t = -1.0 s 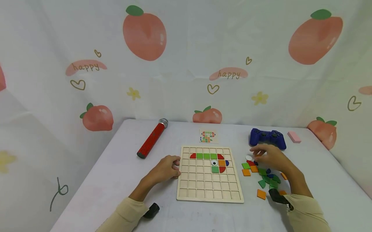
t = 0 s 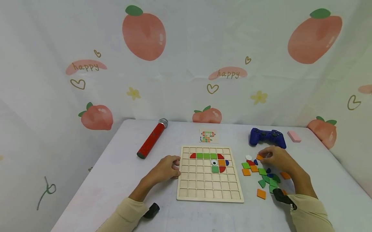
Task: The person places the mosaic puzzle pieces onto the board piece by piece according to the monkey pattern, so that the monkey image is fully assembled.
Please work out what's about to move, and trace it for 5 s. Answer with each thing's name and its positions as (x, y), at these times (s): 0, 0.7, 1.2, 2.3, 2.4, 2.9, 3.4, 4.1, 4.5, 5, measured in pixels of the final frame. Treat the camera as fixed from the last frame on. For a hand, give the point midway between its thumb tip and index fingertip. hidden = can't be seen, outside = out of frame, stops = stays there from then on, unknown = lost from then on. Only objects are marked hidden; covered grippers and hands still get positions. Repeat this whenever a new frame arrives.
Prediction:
orange square tile: (260, 157) (244, 155) (227, 156) (196, 161) (195, 161) stops
right hand: (259, 159) (242, 157) (225, 157) (193, 163) (192, 163) (191, 164) (191, 164) (209, 154) (229, 149) (249, 154)

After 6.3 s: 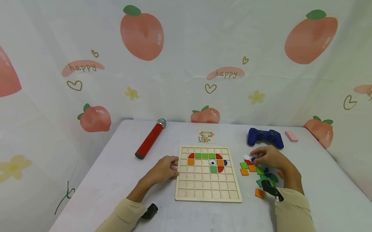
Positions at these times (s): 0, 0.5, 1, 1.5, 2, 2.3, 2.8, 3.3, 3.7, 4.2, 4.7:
blue semicircle tile: (253, 159) (241, 154) (223, 156) (207, 158) (194, 159) (189, 160) (185, 161) stops
right hand: (251, 160) (239, 157) (220, 158) (205, 161) (191, 162) (186, 163) (182, 164) (180, 162) (181, 162) (187, 161) (206, 158)

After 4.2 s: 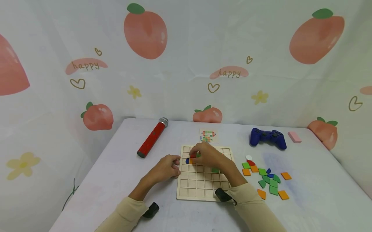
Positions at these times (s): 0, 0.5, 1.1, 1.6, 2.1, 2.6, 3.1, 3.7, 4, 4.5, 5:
round white eye tile: (249, 157) (249, 157) (249, 157) (249, 157) (249, 156) (250, 152) (248, 155) (246, 155) (246, 155) (239, 154) (223, 156)
right hand: (189, 160) (208, 157) (229, 154) (242, 155) (246, 155) (248, 156) (247, 157) (245, 156) (245, 158) (237, 157) (221, 159)

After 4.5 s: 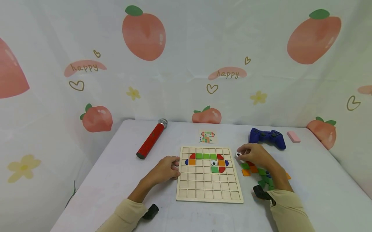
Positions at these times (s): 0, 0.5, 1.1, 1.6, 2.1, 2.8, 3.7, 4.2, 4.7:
round white eye tile: (238, 154) (223, 156) (206, 160) (199, 161) stops
right hand: (236, 157) (220, 159) (203, 162) (196, 163) (196, 165) (219, 161) (245, 165) (253, 164) (252, 165)

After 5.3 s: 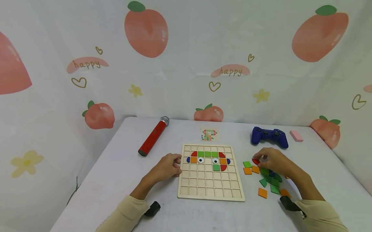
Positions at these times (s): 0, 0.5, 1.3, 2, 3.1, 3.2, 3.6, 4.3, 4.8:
red quarter-circle tile: (256, 161) (246, 159) (212, 161) (193, 165) stops
right hand: (254, 164) (243, 162) (209, 163) (191, 169) (191, 169) (191, 169) (196, 167) (222, 156) (239, 158)

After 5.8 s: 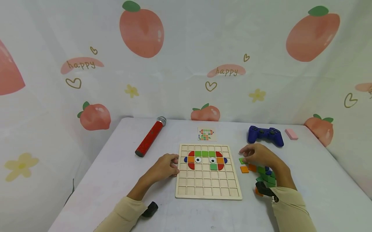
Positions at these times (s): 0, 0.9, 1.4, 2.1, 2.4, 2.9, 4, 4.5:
light green square tile: (242, 160) (239, 155) (225, 155) (206, 162) (202, 165) (199, 166) stops
right hand: (241, 159) (238, 158) (224, 157) (204, 164) (199, 167) (198, 168) (210, 166) (229, 164)

